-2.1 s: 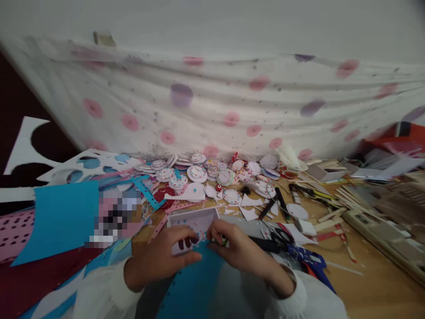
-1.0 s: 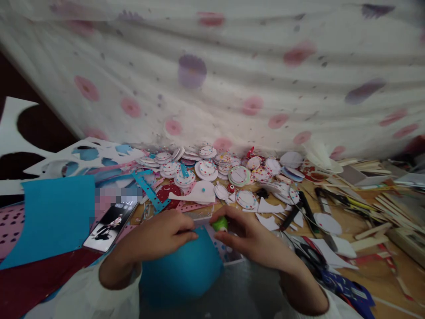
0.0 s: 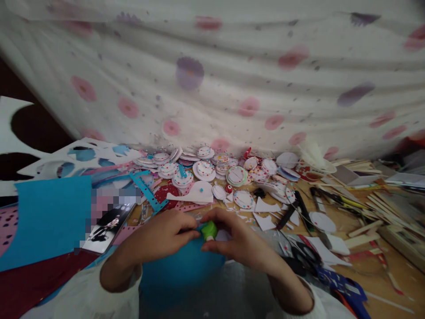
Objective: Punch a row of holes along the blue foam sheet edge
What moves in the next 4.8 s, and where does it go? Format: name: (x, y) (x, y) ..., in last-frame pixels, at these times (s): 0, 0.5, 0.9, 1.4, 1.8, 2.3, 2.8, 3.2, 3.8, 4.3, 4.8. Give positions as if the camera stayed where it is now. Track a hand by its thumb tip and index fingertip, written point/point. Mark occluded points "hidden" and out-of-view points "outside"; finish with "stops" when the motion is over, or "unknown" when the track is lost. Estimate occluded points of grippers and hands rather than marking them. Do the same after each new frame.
blue foam sheet with punched holes: (181, 266) (179, 268) (177, 269) (178, 269) (176, 267) (175, 263) (174, 268) (174, 267) (171, 265) (181, 265) (172, 285)
small green hole punch: (209, 231) (208, 230) (207, 229) (205, 230) (204, 228) (205, 229) (201, 235) (202, 233) (203, 233) (220, 250) (237, 269)
left hand: (200, 234)/(190, 245) (197, 231)/(186, 243) (199, 243)/(195, 235) (211, 249)/(216, 211) (195, 248)/(199, 219) (189, 232)/(191, 226) (193, 242)/(207, 213) (192, 246)/(207, 216) (189, 235)/(204, 219) (198, 227)/(200, 215) (185, 249)/(184, 234)
right hand: (201, 249)/(202, 223) (198, 250)/(200, 228) (198, 237)/(200, 227) (203, 237)/(194, 224) (195, 237)/(194, 222) (195, 241)/(197, 227) (195, 244)/(197, 232) (195, 243)/(196, 228) (196, 247)/(196, 225) (241, 283)/(230, 265) (235, 281)/(228, 258)

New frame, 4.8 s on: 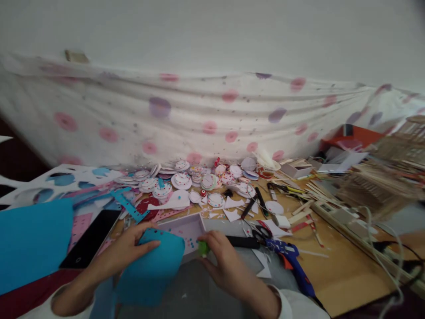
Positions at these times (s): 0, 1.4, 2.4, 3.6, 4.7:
blue foam sheet with punched holes: (151, 269) (154, 263) (154, 263) (153, 262) (150, 259)
small green hole punch: (203, 248) (182, 229) (182, 231) (179, 228) (175, 231)
left hand: (161, 238)/(162, 231) (174, 230)/(177, 223) (174, 232)/(178, 224) (171, 229)/(174, 222) (174, 244)/(180, 218)
right hand: (203, 258)/(196, 241) (175, 243)/(173, 227) (177, 246)/(172, 228) (175, 238)/(173, 226) (175, 238)/(169, 227)

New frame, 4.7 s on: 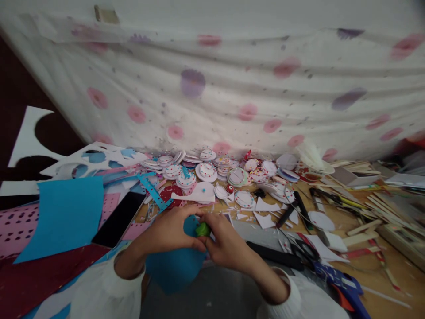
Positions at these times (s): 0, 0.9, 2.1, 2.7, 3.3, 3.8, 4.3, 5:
blue foam sheet with punched holes: (176, 259) (174, 256) (176, 278) (180, 280) (178, 271) (180, 281) (178, 282) outside
small green hole punch: (203, 230) (206, 231) (204, 239) (205, 235) (210, 235) (209, 233) (215, 230) (231, 271)
left hand: (203, 247)/(209, 216) (187, 229)/(196, 219) (208, 260)/(218, 214) (197, 244)/(214, 207) (191, 233)/(213, 211) (211, 245)/(222, 207) (195, 236)/(202, 232) (179, 295)/(176, 287)
right hand: (203, 238)/(197, 224) (200, 242)/(203, 231) (205, 248)/(200, 236) (203, 248)/(200, 233) (208, 245)/(207, 236) (211, 242)/(202, 231) (214, 240)/(209, 226) (222, 250)/(222, 253)

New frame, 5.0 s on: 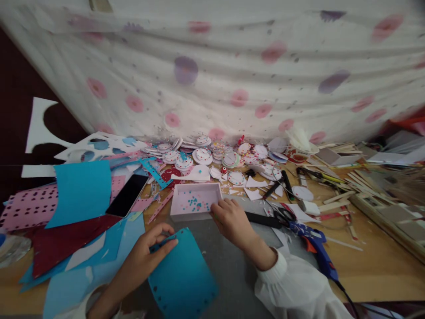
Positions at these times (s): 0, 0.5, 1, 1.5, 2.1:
blue foam sheet with punched holes: (182, 276) (202, 272) (206, 275) (206, 274) (204, 269)
small green hole punch: (219, 226) (230, 250) stops
left hand: (178, 238)/(176, 237) (195, 231)/(194, 234) (186, 227)/(184, 226) (186, 200)/(187, 200) (150, 191)/(139, 184)
right hand: (213, 213)/(214, 216) (217, 254)/(223, 259) (220, 257)/(227, 259) (218, 255)/(225, 256) (218, 252)/(224, 255)

